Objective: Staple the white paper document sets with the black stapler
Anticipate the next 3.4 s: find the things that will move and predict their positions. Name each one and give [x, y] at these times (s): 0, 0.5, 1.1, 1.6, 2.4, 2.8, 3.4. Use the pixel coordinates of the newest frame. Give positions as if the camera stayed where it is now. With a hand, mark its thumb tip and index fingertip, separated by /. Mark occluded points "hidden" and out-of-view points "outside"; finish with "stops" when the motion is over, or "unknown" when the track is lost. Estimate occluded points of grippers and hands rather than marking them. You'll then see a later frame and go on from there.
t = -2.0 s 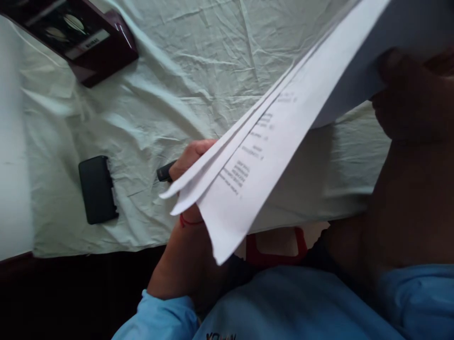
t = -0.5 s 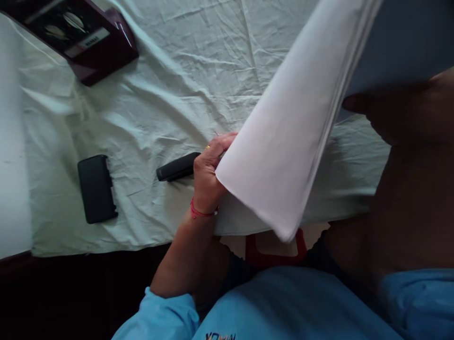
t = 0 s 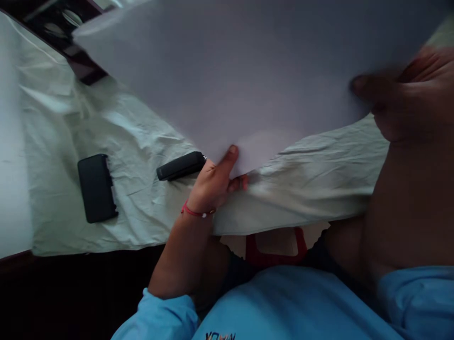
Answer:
stack of white paper sheets: [259, 71] [289, 81] [301, 91] [277, 92] [294, 88] [283, 79] [273, 80]
left hand: [241, 146]/[241, 150] [257, 157]/[251, 165] [239, 157]/[238, 166] [230, 154]/[229, 165] [229, 157]/[230, 168] [221, 158]/[249, 162] [251, 184]/[258, 182]
right hand: [349, 88]/[360, 71] [361, 75]/[371, 51] [345, 98]/[347, 84] [345, 98]/[338, 86] [337, 112]/[343, 101] [332, 102]/[348, 95] [325, 100]/[338, 91]

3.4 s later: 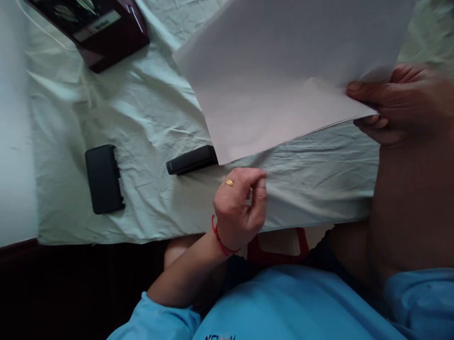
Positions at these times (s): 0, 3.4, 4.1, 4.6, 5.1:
stack of white paper sheets: [291, 76] [319, 92] [319, 88] stops
left hand: [264, 181]/[272, 179] [257, 148]/[243, 145] [250, 137]/[239, 158] [252, 143]/[240, 156] [250, 137]/[235, 160]
right hand: [344, 99]/[360, 89] [360, 92]/[369, 78] [361, 89]/[374, 75] [361, 85]/[377, 72] [363, 87]/[378, 70]

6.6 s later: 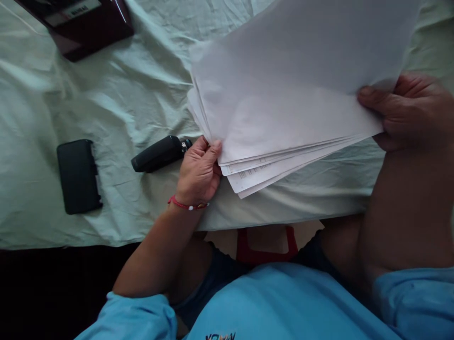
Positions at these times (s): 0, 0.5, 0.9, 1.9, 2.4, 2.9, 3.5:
stack of white paper sheets: [294, 90] [296, 87] [283, 68] [309, 105] [318, 119] [310, 106] [287, 77]
left hand: [228, 137]/[223, 135] [219, 123]/[223, 127] [218, 127]/[208, 119] unknown
right hand: [352, 94]/[360, 87] [357, 80]/[363, 76] [358, 104]/[362, 81] unknown

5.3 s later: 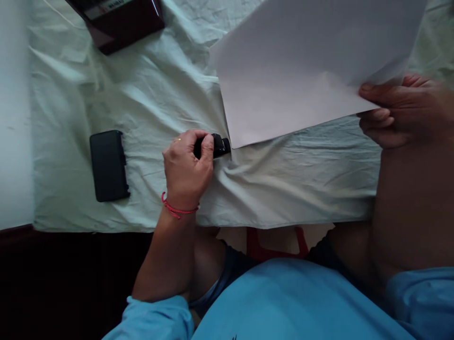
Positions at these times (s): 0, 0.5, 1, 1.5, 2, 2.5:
stack of white paper sheets: [309, 66] [305, 68] [300, 71] [296, 73] [300, 70] [300, 86]
left hand: [212, 136]/[214, 143] [215, 138]/[218, 142] [216, 138]/[219, 143] [217, 137]/[216, 140] [222, 143]/[219, 142] [203, 134]/[198, 132]

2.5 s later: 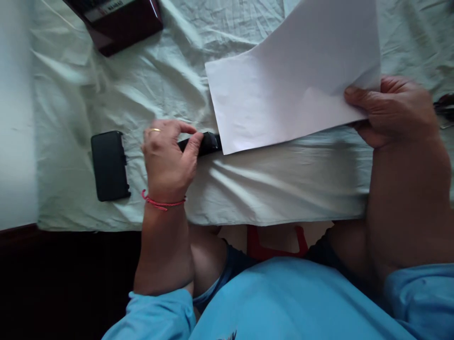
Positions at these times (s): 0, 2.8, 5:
stack of white paper sheets: [298, 85] [325, 97] [326, 94]
left hand: [201, 134]/[196, 132] [273, 164]/[255, 152] [260, 140]/[247, 156]
right hand: [339, 97]/[339, 88] [379, 100]/[375, 99] [377, 99]/[374, 86]

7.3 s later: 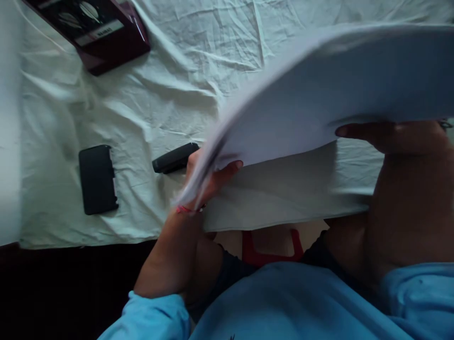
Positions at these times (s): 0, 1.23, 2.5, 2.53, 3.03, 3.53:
stack of white paper sheets: [305, 99] [285, 80] [281, 85] [279, 85] [265, 83] [270, 86]
left hand: [239, 165]/[228, 158] [234, 148]/[232, 167] [219, 160]/[221, 161] [217, 161]/[219, 161] [209, 165]/[213, 161] [199, 165]/[211, 166]
right hand: [334, 138]/[358, 111] [333, 120]/[340, 121] [316, 114]/[332, 111] [315, 114]/[331, 111] [299, 111]/[319, 111] [303, 109]/[322, 109]

